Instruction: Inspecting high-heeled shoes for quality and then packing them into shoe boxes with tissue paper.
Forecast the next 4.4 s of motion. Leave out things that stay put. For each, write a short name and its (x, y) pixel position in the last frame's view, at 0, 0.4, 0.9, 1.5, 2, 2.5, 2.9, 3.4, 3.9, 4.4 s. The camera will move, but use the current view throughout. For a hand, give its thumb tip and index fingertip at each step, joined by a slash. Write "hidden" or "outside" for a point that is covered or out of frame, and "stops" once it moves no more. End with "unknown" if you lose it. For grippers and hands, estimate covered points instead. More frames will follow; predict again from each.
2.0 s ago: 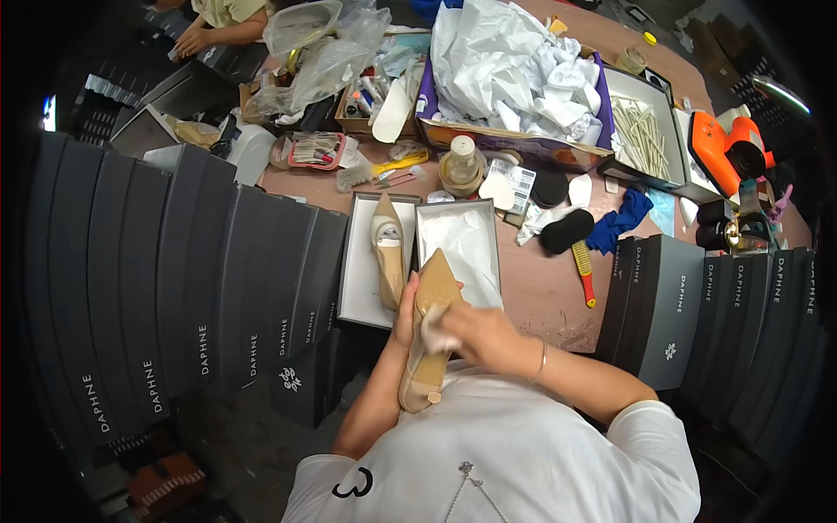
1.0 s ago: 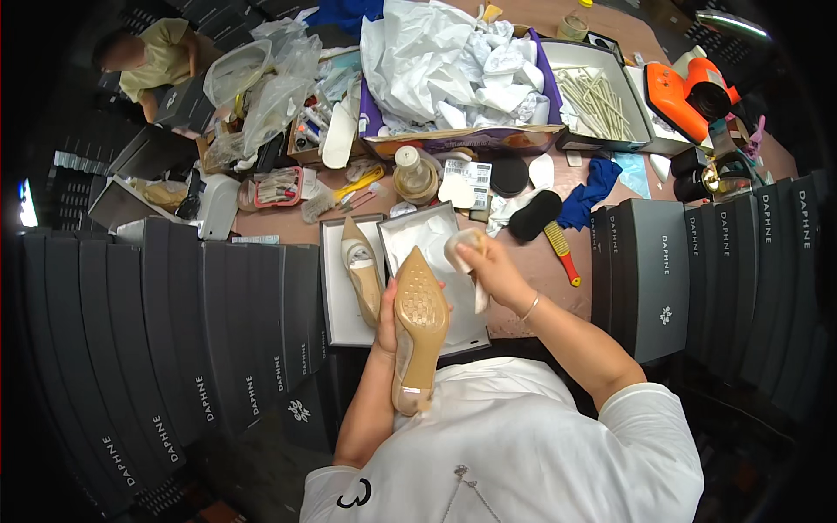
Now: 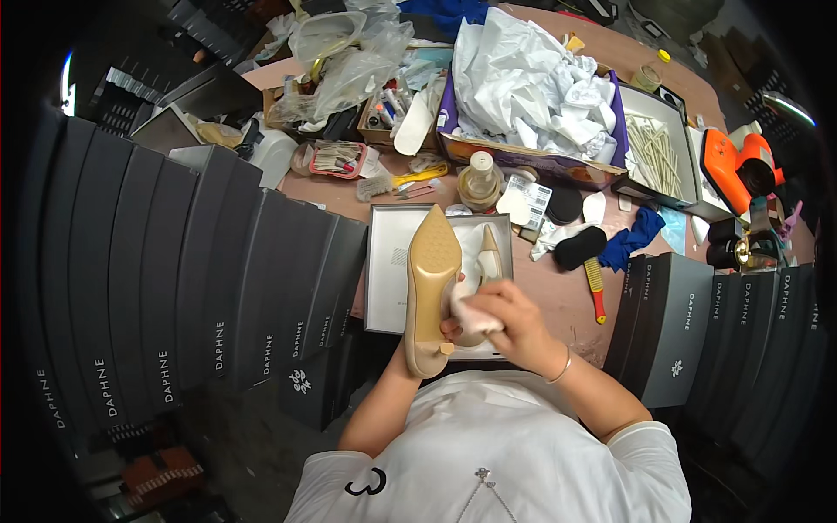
beige high-heeled shoe: (432, 288) (454, 302) (414, 291) (513, 289) (499, 294) (502, 291) (523, 281) (500, 284) (535, 289) (532, 294)
stained wiping cloth: (471, 311) (454, 359) (566, 231) (568, 246) stops
left hand: (443, 298)/(458, 282) (468, 326)/(476, 317) (411, 294)/(413, 275) (463, 304)/(463, 287) (483, 331)/(488, 295) (476, 332)/(482, 287) (482, 362)/(483, 341) (482, 364)/(478, 352) (485, 361)/(468, 306) (495, 364)/(478, 309)
right hand: (483, 325)/(467, 308) (462, 364)/(447, 350) (540, 267)/(552, 234) (515, 316)/(512, 297) (509, 324)/(521, 295) (499, 333)/(511, 298) (509, 323)/(516, 299) (498, 323)/(502, 304) (509, 323)/(502, 291) (506, 321)/(496, 287)

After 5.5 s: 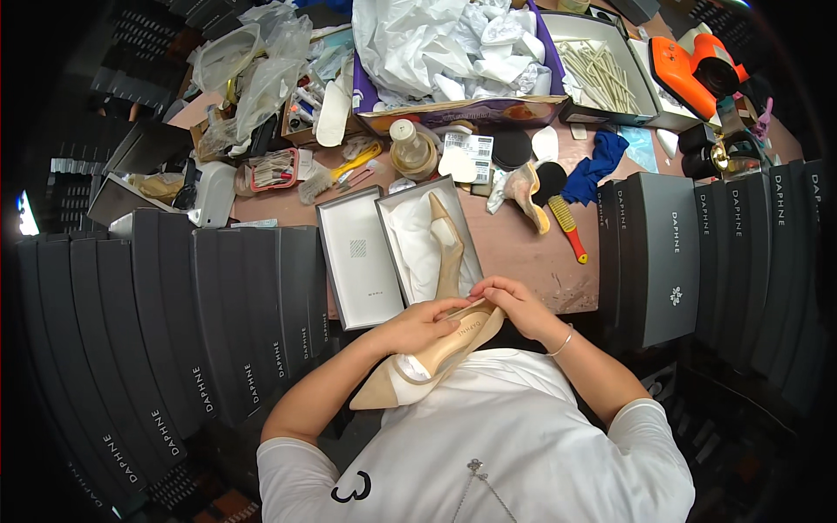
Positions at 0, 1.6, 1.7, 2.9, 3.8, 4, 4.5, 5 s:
left hand: (456, 324)/(466, 308) (464, 313)/(467, 306) (464, 313)/(468, 306) (467, 307)/(471, 301) stops

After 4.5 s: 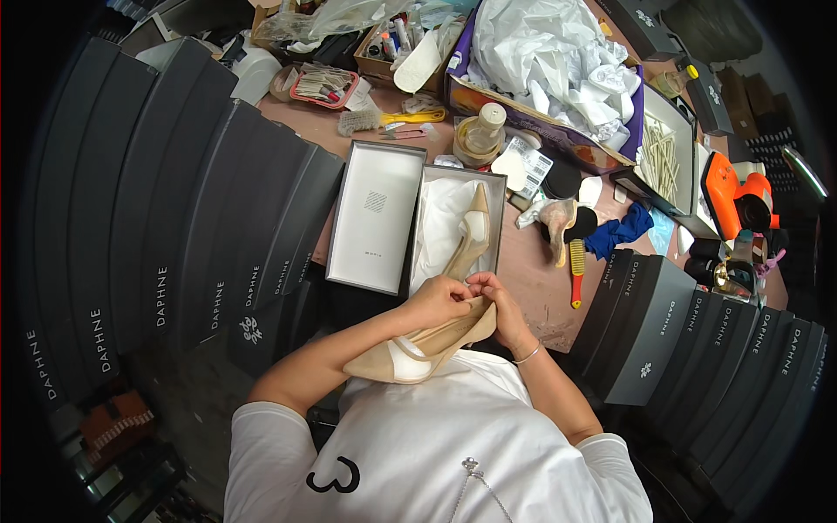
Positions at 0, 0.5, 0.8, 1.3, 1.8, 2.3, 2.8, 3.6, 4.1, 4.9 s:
beige high-heeled shoe: (425, 346) (425, 347) (424, 347) (425, 346) (423, 333) (422, 271) (412, 252) (420, 247) (422, 236) (417, 245)
left hand: (468, 306)/(470, 302) (469, 305)/(470, 302) (468, 304)/(471, 301) (468, 305)/(470, 301) (451, 279)/(465, 296) (383, 253)/(427, 243) (365, 237)/(438, 232) (383, 221)/(451, 233) (380, 230)/(429, 222) (457, 303)/(455, 288)
right hand: (484, 289)/(469, 281) (483, 290)/(469, 282) (483, 289)/(468, 282) (483, 289)/(468, 283) (492, 288)/(475, 286) (464, 327)/(501, 266) (436, 357)/(485, 280) (431, 359)/(470, 282) (450, 328)/(479, 270) (453, 320)/(483, 271)

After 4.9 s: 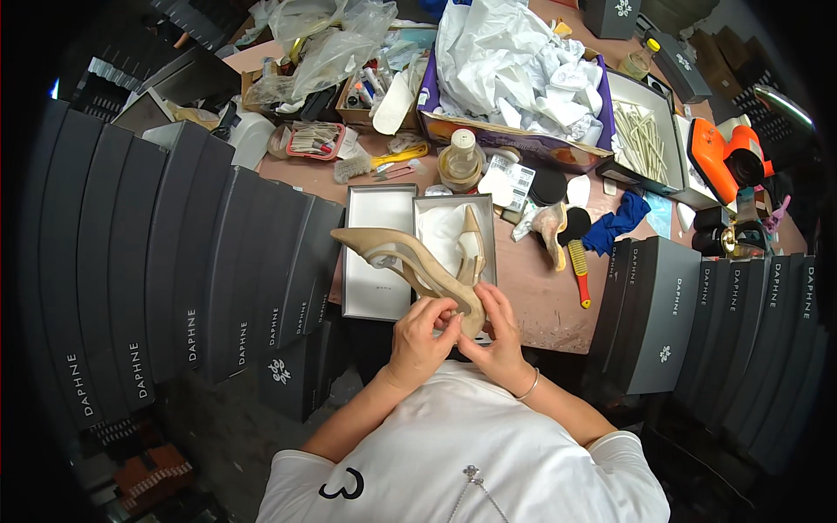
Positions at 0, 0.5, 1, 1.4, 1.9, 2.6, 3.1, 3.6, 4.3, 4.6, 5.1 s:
beige high-heeled shoe: (413, 271) (409, 278) (420, 295) (421, 295) (425, 298) (418, 300) (412, 301) (411, 302) (411, 302) (415, 305) (409, 279)
pink thread snips: (394, 173) (394, 173) (394, 173) (394, 173) (385, 175) (487, 289) (481, 335) (473, 333) (470, 332) (521, 284) (504, 281)
left hand: (458, 318)/(453, 304) (442, 319)/(438, 315) (447, 325)/(443, 320) (458, 332)/(452, 327) (465, 338)/(460, 332) (452, 334)/(448, 327) (449, 332)/(451, 323) (451, 328)/(445, 325) (451, 328)/(447, 324) (452, 326)/(449, 322) (450, 325)/(446, 310)
right hand: (458, 335)/(478, 286) (452, 339)/(469, 288) (461, 344)/(471, 313) (539, 244)/(538, 234) (398, 173)/(395, 172) (494, 292)/(486, 289) (480, 345)/(493, 338) (475, 341)/(487, 334) (475, 338)/(487, 332) (512, 296)/(519, 293) (467, 341)/(458, 290)

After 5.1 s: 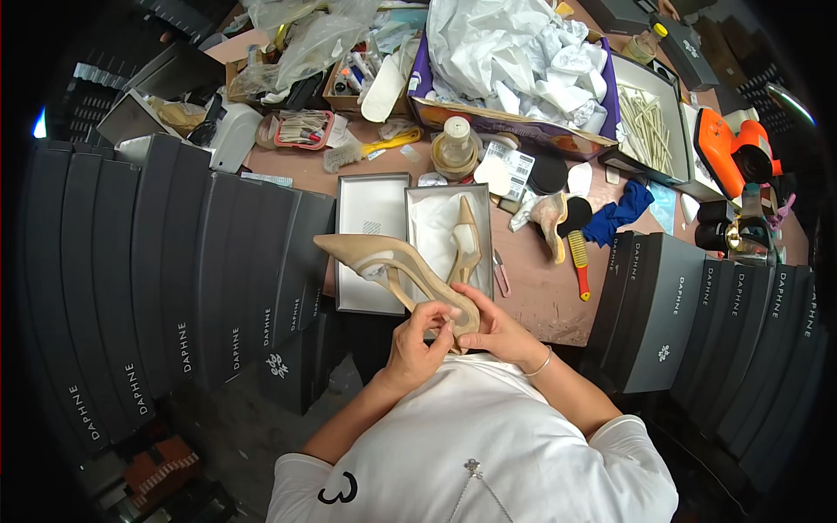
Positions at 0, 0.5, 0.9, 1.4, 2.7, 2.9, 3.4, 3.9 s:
beige high-heeled shoe: (400, 277) (372, 287) (402, 336) (398, 367) (404, 360) stops
left hand: (444, 324)/(439, 310) (405, 295)/(399, 269) (375, 277)/(394, 267) (443, 329)/(447, 319) (446, 323)/(458, 313) stops
right hand: (461, 342)/(452, 287) (468, 318)/(445, 272) (473, 296)/(448, 298) (468, 305)/(452, 329) stops

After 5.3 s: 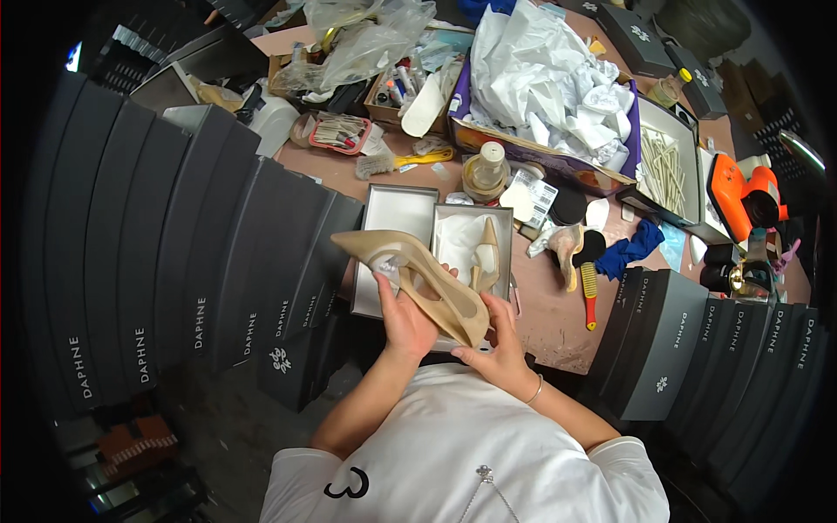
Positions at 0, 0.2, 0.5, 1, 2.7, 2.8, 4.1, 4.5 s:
beige high-heeled shoe: (485, 259) (485, 259) (485, 259) (485, 259) (475, 310) (498, 334) (542, 385) (504, 376)
beige high-heeled shoe: (418, 278) (411, 277) (416, 275) (534, 294) stops
white tissue shoe wrap: (458, 241) (458, 241) (458, 241) (458, 241) (458, 241) (458, 241) (483, 266) (472, 278)
left hand: (371, 274)/(425, 257) (363, 270)/(425, 256) (375, 269)/(432, 255) (454, 299)/(455, 303) (396, 278)/(402, 272) (415, 291)/(424, 289) (453, 277)/(452, 267) (421, 292)/(423, 273)
right hand: (457, 350)/(483, 293) (446, 362)/(474, 299) (457, 358)/(482, 299) (541, 336)/(534, 324) (470, 358)/(483, 338) (523, 383)/(522, 347) (602, 413)/(573, 369) (507, 390)/(510, 354)

